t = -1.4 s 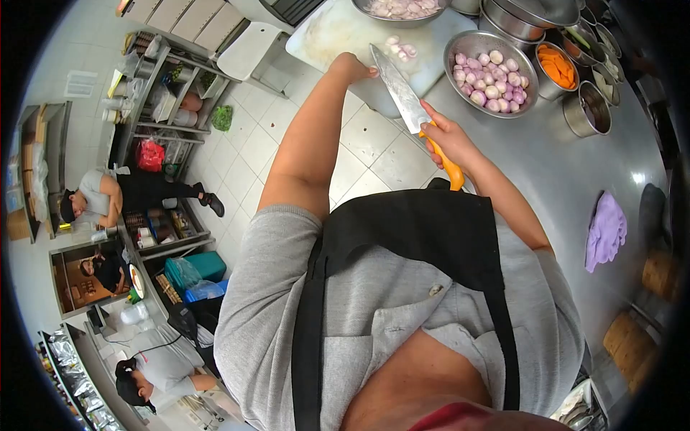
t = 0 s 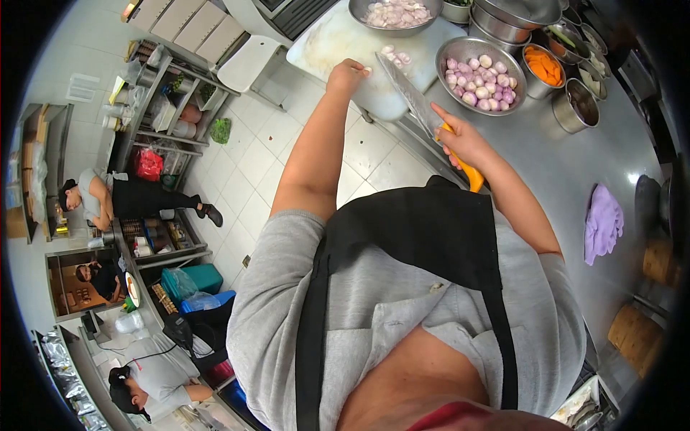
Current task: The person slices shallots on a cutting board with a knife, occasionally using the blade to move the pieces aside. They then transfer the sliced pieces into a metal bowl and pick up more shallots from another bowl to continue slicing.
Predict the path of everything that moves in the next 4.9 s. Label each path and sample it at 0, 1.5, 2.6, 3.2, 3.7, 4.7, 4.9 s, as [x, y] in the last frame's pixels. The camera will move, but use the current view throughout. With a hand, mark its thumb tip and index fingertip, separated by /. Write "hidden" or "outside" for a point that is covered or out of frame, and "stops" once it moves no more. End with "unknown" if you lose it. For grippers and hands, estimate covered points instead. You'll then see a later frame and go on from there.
chef's knife with yellow handle: [427, 117] [414, 115] hidden [403, 116] [424, 111] [430, 92] [410, 103]
bunch of shallot slices: [396, 56] [396, 56] [396, 56] [396, 56] [396, 56] [399, 64] [384, 73]
left hand: [371, 68]/[355, 68] [379, 76]/[357, 73] [374, 76]/[353, 75] [374, 77]/[353, 74] [389, 73]/[396, 66] [388, 50]/[390, 46] [374, 53]/[376, 51]
right hand: [439, 129]/[432, 106] [424, 123]/[420, 104] unknown

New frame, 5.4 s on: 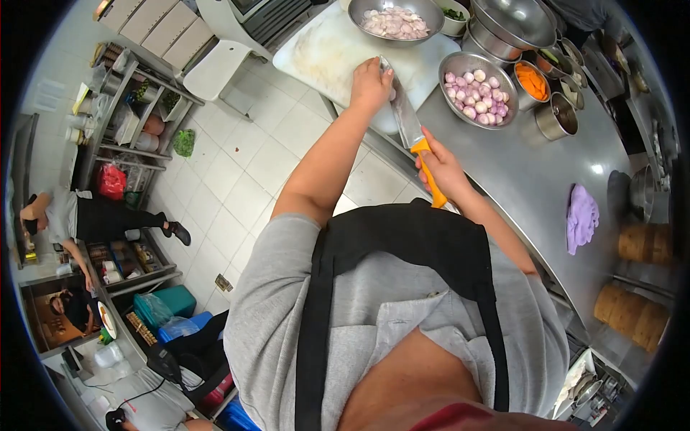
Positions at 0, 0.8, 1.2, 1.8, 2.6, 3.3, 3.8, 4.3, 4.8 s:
chef's knife with yellow handle: [411, 130] [423, 96] [518, 109] [541, 111] [523, 116] [423, 125] [430, 132] [429, 128] [432, 123]
bunch of shallot slices: [388, 88] [386, 34] [402, 15] [417, 22] hidden hidden hidden hidden hidden
left hand: [390, 69]/[376, 56] [372, 6]/outside outside [407, 5]/outside [469, 62]/[469, 50] [367, 83]/[359, 71] [374, 79]/[366, 67] [371, 74]/[363, 74] [369, 74]/[363, 74]
right hand: [425, 152]/[422, 128] [437, 116]/[427, 81] [530, 148]/[527, 112] [551, 150]/[550, 118] [532, 160]/[532, 128] [433, 142]/[431, 119] [443, 149]/[439, 122] [443, 149]/[438, 118] [455, 156]/[441, 123]

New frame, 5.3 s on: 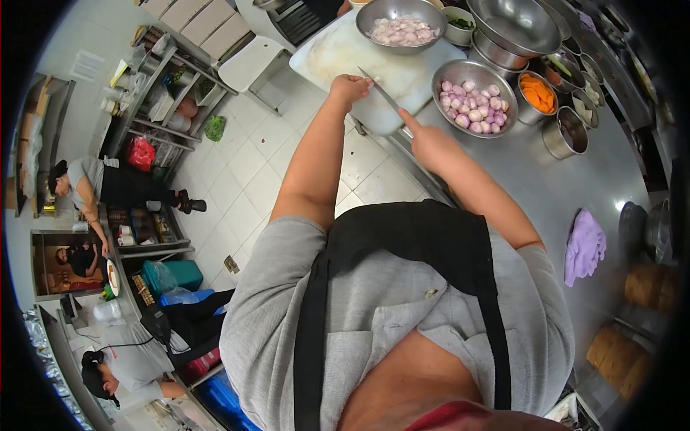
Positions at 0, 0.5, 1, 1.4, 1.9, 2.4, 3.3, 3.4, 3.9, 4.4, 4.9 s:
chef's knife with yellow handle: [401, 112] [412, 126] [412, 123] [402, 113] [412, 123] [409, 120] [414, 124] [414, 123] [406, 116] [411, 121] [410, 120]
right hand: [423, 137]/[405, 108] [436, 161]/[424, 126] [435, 156]/[421, 121] [425, 139]/[406, 109] [439, 153]/[421, 119] [436, 154]/[420, 119] [442, 157]/[426, 120] [441, 157]/[426, 120] [428, 140]/[413, 108] [435, 152]/[419, 116] [433, 147]/[418, 112]

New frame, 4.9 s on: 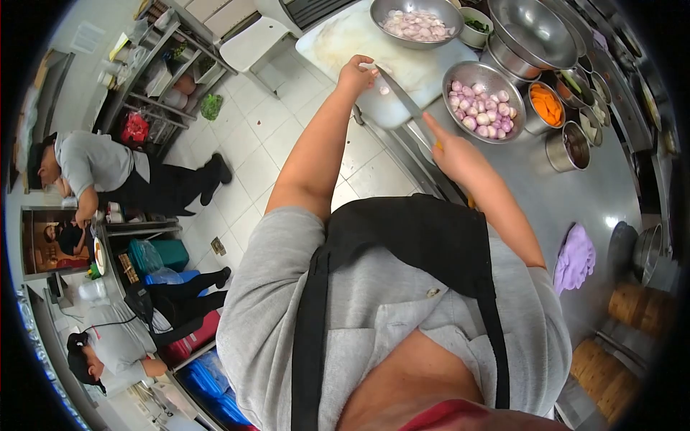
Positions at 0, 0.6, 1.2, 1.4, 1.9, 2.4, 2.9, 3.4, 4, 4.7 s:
chef's knife with yellow handle: [418, 116] [419, 143] [421, 122] [419, 119] [417, 115] [416, 120] [413, 117] [418, 118] [420, 119] [411, 106]
left hand: [378, 66]/[374, 65] [368, 62]/[359, 60] [365, 57]/[363, 53] [367, 60]/[369, 55] [372, 71]/[368, 71] [376, 70]/[373, 71] [372, 71]/[371, 71] [378, 68]/[375, 69] stops
right hand: [439, 146]/[427, 110] [446, 170]/[435, 133] [442, 156]/[431, 118] [441, 150]/[430, 112] [435, 144]/[426, 107] [429, 148]/[422, 113] [430, 149]/[422, 113] [431, 148]/[426, 112] [438, 156]/[432, 119] [424, 132]/[414, 100]

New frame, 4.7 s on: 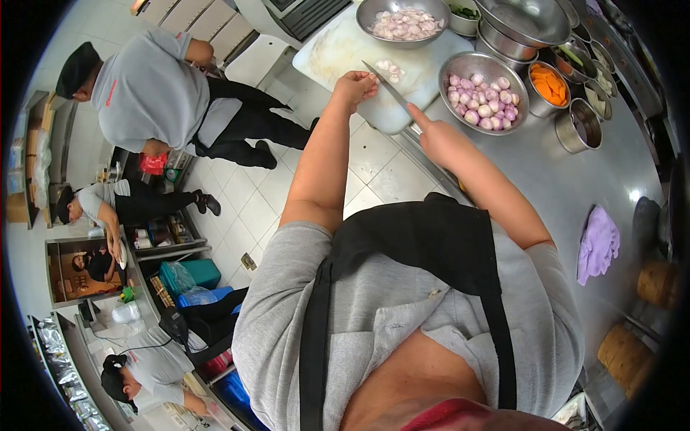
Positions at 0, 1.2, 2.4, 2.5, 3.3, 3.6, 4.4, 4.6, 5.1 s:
chef's knife with yellow handle: [409, 109] [408, 109] [412, 113] [413, 113] [409, 110] [407, 110] [413, 130] [406, 133] [398, 128]
peeled purple shallot: [374, 81] [372, 80] [371, 79] [371, 78] [371, 78] [371, 77] [356, 82] stops
left hand: [375, 73]/[370, 73] [373, 72]/[369, 74] [372, 71]/[367, 72] [371, 70]/[366, 72] [371, 70]/[369, 73] [372, 70]/[369, 72] [356, 78]/[348, 80] [359, 80]/[347, 85] [360, 83]/[338, 85]
right hand: [426, 134]/[411, 102] [428, 131]/[409, 101] [434, 142]/[418, 109] [435, 143]/[419, 110] [435, 137]/[414, 104] [435, 137]/[412, 104] [420, 139]/[416, 113] [417, 140]/[413, 119] [405, 134]/[402, 113]

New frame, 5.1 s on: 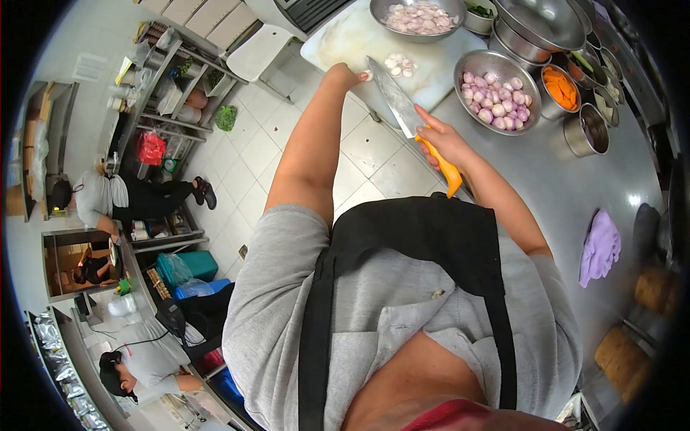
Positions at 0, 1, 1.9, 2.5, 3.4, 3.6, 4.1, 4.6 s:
chef's knife with yellow handle: [412, 123] [413, 123] [403, 121] [394, 116] [410, 126] [412, 124] [410, 123] [403, 120]
right hand: [420, 129]/[416, 108] [420, 129]/[418, 109] [409, 128]/[408, 106] [397, 120]/[396, 99] [418, 131]/[416, 109] [417, 131]/[416, 108] [416, 132]/[415, 110] [407, 127]/[407, 106]

